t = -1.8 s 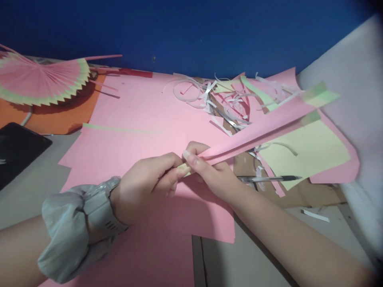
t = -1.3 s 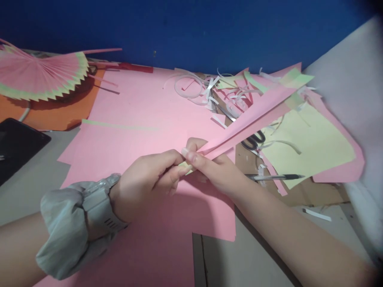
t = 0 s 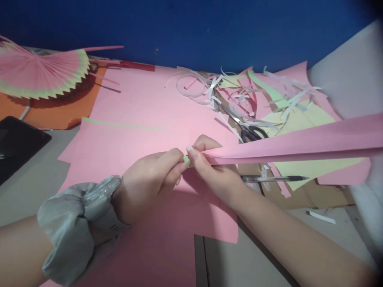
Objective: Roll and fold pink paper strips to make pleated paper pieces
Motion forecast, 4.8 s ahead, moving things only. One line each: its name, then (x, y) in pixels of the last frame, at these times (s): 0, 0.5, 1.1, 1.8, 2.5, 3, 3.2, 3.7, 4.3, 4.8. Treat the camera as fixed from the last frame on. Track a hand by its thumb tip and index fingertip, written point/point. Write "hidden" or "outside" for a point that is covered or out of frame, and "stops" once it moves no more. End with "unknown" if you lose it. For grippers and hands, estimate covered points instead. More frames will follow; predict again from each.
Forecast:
pleated pink paper strip with green ends: (275, 149) (276, 190) (272, 153) (278, 141) (280, 145) (263, 141) (254, 144) (257, 141) (251, 146) (255, 146)
left hand: (184, 163)/(180, 177) (187, 157)/(186, 184) (183, 158)/(180, 185) (184, 153)/(178, 180) (181, 151)/(176, 177) (185, 154)/(184, 173) (186, 153)/(187, 174) (185, 154)/(188, 173) (182, 148)/(183, 174) (184, 149)/(187, 174)
right hand: (189, 150)/(198, 167) (192, 159)/(197, 179) (191, 150)/(196, 170) (197, 146)/(201, 165) (192, 148)/(195, 153) (193, 146)/(197, 156) (198, 146)/(197, 157) (196, 143)/(198, 158) (190, 154)/(194, 152) (189, 152)/(195, 153)

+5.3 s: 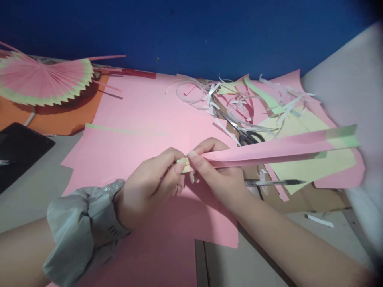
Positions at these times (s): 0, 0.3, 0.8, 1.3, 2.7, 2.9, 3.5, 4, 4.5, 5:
pleated pink paper strip with green ends: (262, 151) (266, 151) (275, 154) (253, 146) (217, 129) (216, 129) (215, 133) (203, 142) (200, 148) (200, 155)
left hand: (183, 163)/(187, 177) (181, 165)/(188, 177) (181, 161)/(185, 176) (185, 155)/(180, 172) (190, 161)/(193, 171) (191, 163)/(192, 173) (193, 163)/(194, 181) (194, 165)/(194, 186) (196, 167)/(193, 182) (191, 162)/(188, 184)
right hand: (191, 155)/(195, 159) (194, 157)/(198, 163) (193, 156)/(197, 159) (190, 153)/(195, 160) (200, 145)/(198, 154) (201, 145)/(199, 156) (197, 149)/(195, 162) (195, 153)/(186, 165) (195, 151)/(187, 166) (198, 144)/(191, 156)

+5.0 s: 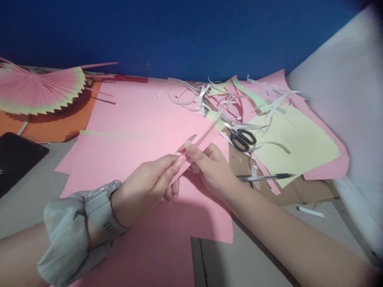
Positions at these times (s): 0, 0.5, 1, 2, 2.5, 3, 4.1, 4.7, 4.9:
pleated pink paper strip with green ends: (190, 155) (188, 155) (189, 156) (192, 152) (188, 155) (180, 161) (167, 183) (173, 191) (171, 186)
left hand: (183, 162)/(182, 183) (183, 162)/(179, 188) (184, 161)/(178, 191) (187, 163)/(185, 182) (184, 161)/(187, 183) (189, 165)/(188, 175) (186, 154)/(190, 175) (182, 154)/(198, 171) (181, 152)/(193, 165)
right hand: (188, 144)/(182, 156) (189, 143)/(181, 156) (187, 144)/(181, 160) (187, 144)/(190, 154) (181, 152)/(185, 164) (181, 156)/(181, 159) (184, 149)/(172, 150) stops

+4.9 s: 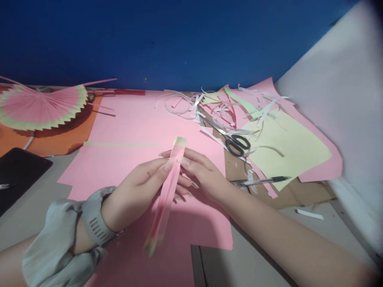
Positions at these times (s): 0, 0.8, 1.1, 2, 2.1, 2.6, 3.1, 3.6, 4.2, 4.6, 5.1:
pleated pink paper strip with green ends: (168, 193) (171, 197) (172, 203) (167, 201) (165, 201) (160, 195) (164, 194) (170, 178) (172, 171) (173, 174) (161, 195)
left hand: (177, 161)/(189, 172) (182, 170)/(200, 189) (175, 164)/(198, 173) (185, 170)/(192, 188) (186, 172)/(191, 186) (183, 170)/(185, 183) (181, 174)/(189, 179) (180, 174)/(186, 181) (180, 169)/(176, 182) (178, 170)/(177, 180) (181, 168)/(179, 177)
right hand: (178, 158)/(166, 159) (171, 170)/(168, 167) (172, 167)/(170, 170) (181, 153)/(172, 161) (181, 154)/(170, 155) (185, 154)/(184, 156) (184, 149)/(182, 158) (182, 155)/(183, 158) (180, 155)/(182, 162) (180, 155)/(181, 162) (178, 160)/(182, 165)

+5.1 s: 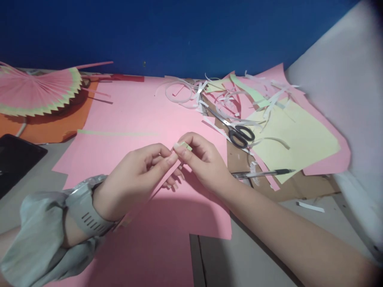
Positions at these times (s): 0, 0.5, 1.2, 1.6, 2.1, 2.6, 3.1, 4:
pleated pink paper strip with green ends: (159, 185) (159, 188) (158, 207) (155, 204) (149, 209) (151, 207) (148, 205) (161, 199)
left hand: (182, 158)/(179, 167) (181, 157)/(179, 168) (186, 164)/(182, 183) (184, 166)/(181, 182) (179, 158)/(179, 174) (182, 165)/(177, 181) (180, 160)/(181, 178) (182, 172)/(182, 194)
right hand: (178, 149)/(183, 154) (182, 142)/(185, 151) (182, 150)/(182, 165) (185, 147)/(181, 161) (179, 148)/(176, 152) (178, 150)/(183, 156) (176, 148)/(184, 162) (183, 144)/(190, 159)

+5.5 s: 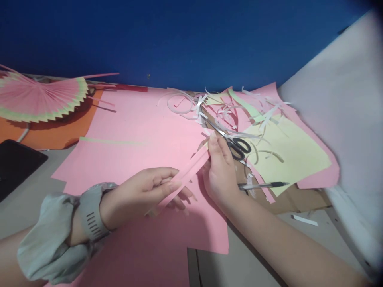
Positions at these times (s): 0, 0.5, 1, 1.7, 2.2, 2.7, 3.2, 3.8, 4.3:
pleated pink paper strip with green ends: (181, 179) (187, 173) (186, 162) (193, 165) (191, 162) (191, 167) (192, 171) (195, 169) (194, 152)
left hand: (186, 181)/(190, 194) (182, 182)/(172, 200) (178, 172)/(179, 183) (182, 177)/(171, 193) (175, 175)/(170, 186) (177, 176)/(168, 189) (178, 179)/(168, 192) (179, 179)/(175, 189) (177, 170)/(175, 171)

